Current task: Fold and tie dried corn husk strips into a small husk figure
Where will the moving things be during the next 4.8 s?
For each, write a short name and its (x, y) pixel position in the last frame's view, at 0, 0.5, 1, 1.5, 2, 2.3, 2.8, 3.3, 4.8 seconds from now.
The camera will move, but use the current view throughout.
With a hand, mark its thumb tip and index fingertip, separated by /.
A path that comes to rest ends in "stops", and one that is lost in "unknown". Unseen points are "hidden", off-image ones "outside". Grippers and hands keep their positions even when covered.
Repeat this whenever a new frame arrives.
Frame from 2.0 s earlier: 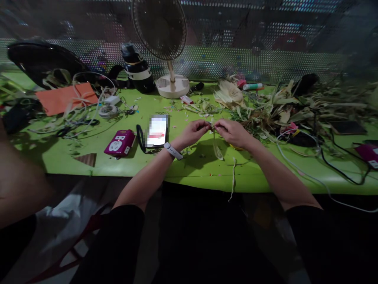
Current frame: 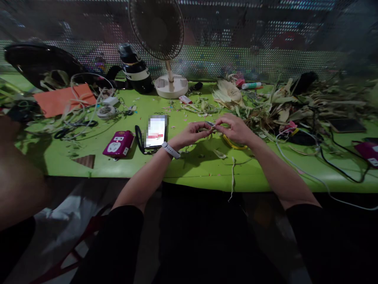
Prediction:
left hand: (213, 132)/(212, 133) (214, 133)/(212, 134) (215, 137)/(213, 138) (209, 122)/(207, 124) (213, 125)/(208, 125) (213, 124)/(208, 127) (208, 122)/(207, 123) (213, 127)/(208, 130) (216, 132)/(212, 132)
right hand: (214, 126)/(214, 127) (212, 126)/(211, 129) (213, 124)/(210, 128) (215, 129)/(215, 131) (206, 134)/(209, 135) (207, 137)/(212, 139) (216, 125)/(216, 117) (214, 125)/(212, 127) (219, 120)/(216, 119)

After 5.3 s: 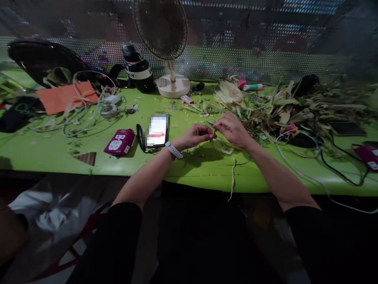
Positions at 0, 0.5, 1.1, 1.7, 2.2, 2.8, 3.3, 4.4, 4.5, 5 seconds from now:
folded pale corn husk strip: (216, 136) (210, 126) (209, 126) (209, 123) (207, 123) (203, 128) (206, 127) (208, 126) stops
left hand: (218, 139)/(213, 140) (209, 121)/(208, 122) (210, 121)/(209, 122) (208, 114)/(206, 131) (211, 122)/(207, 124) (205, 123)/(202, 127) (209, 123)/(203, 125) (210, 124)/(204, 128) (208, 125)/(202, 129) (205, 123)/(205, 117)
right hand: (213, 127)/(214, 131) (211, 130)/(217, 134) (211, 132)/(214, 136) (210, 128)/(212, 131) (216, 127)/(214, 127) (215, 126)/(216, 127) (204, 137)/(207, 137) (208, 131)/(208, 132) (209, 130)/(209, 130) (210, 128)/(210, 131)

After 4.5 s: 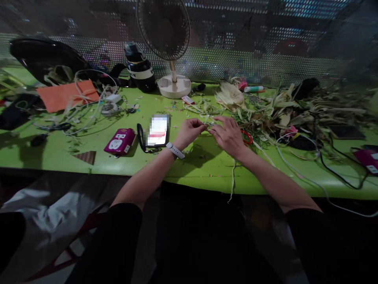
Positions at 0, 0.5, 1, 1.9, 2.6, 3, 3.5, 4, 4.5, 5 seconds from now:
folded pale corn husk strip: (209, 126) (209, 126) (208, 124) (206, 127) (212, 129) (207, 132) (212, 128) (215, 132) (214, 130) (212, 127)
left hand: (209, 126)/(203, 130) (205, 124)/(206, 118) (208, 120)/(205, 119) (209, 121)/(207, 119) (210, 125)/(209, 123) (209, 121)/(207, 120) (210, 123)/(208, 121) (213, 127)/(212, 122) (211, 125)/(210, 121) (208, 123)/(206, 120)
right hand: (210, 131)/(209, 131) (211, 129)/(211, 132) (209, 132)/(210, 133) (205, 140)/(208, 141) (214, 130)/(216, 131) (208, 133)/(215, 138) (213, 129)/(214, 131) (213, 131)/(214, 133) (215, 128)/(216, 131) (215, 130)/(209, 117)

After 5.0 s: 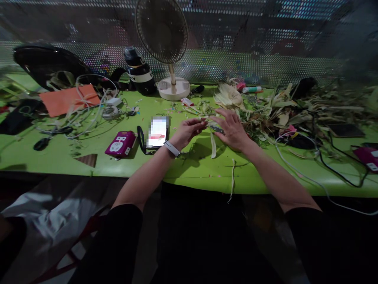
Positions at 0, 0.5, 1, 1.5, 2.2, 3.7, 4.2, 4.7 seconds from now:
left hand: (207, 124)/(205, 121) (215, 136)/(210, 133) (215, 134)/(209, 131) (216, 134)/(212, 130) (210, 136)/(207, 130) (206, 121)/(205, 127) (208, 126)/(202, 130) (213, 127)/(205, 130)
right hand: (214, 131)/(208, 118) (214, 125)/(215, 127) (212, 125)/(214, 128) (214, 121)/(216, 125) (214, 135)/(215, 134) (217, 131)/(215, 119) (229, 118)/(220, 113) (217, 121)/(218, 126)

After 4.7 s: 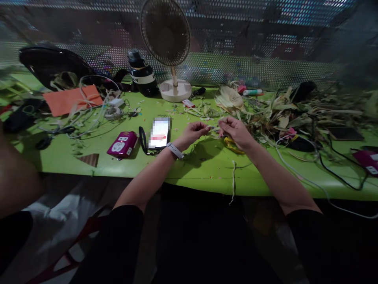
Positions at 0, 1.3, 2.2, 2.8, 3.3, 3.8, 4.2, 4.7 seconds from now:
folded pale corn husk strip: (214, 127) (214, 130) (214, 130) (212, 131) (212, 131) (212, 128) (210, 125) (206, 122)
left hand: (214, 129)/(207, 131) (213, 130)/(211, 127) (214, 130)/(211, 133) (212, 128)/(209, 130) (208, 124)/(206, 129) (210, 122)/(206, 128) (206, 118)/(205, 125) (200, 112)/(196, 119)
right hand: (219, 123)/(220, 127) (213, 132)/(216, 130) (213, 132)/(217, 133) (215, 131)/(218, 131) (214, 131)/(218, 130) (221, 123)/(219, 125) (216, 133)/(212, 133) (214, 128)/(212, 128)

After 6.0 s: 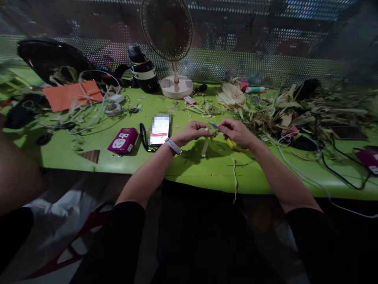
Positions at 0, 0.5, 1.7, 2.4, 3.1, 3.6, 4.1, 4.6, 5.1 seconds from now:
folded pale corn husk strip: (209, 134) (210, 141) (207, 117) (217, 130) (217, 132) (217, 130) (216, 128) (215, 131) (215, 131)
left hand: (215, 136)/(213, 135) (214, 138)/(215, 141) (209, 116)/(207, 119) (222, 134)/(219, 129) (224, 139)/(220, 139) (219, 130)/(216, 130) (217, 124)/(215, 124) (217, 127)/(212, 120) (216, 130)/(211, 122)
right hand: (216, 128)/(220, 131) (214, 128)/(217, 132) (224, 119)/(226, 121) (216, 124)/(218, 128) (216, 123)/(216, 125) (217, 129)/(215, 129) (217, 129)/(220, 130) (219, 130)/(219, 130) (219, 129)/(217, 131)

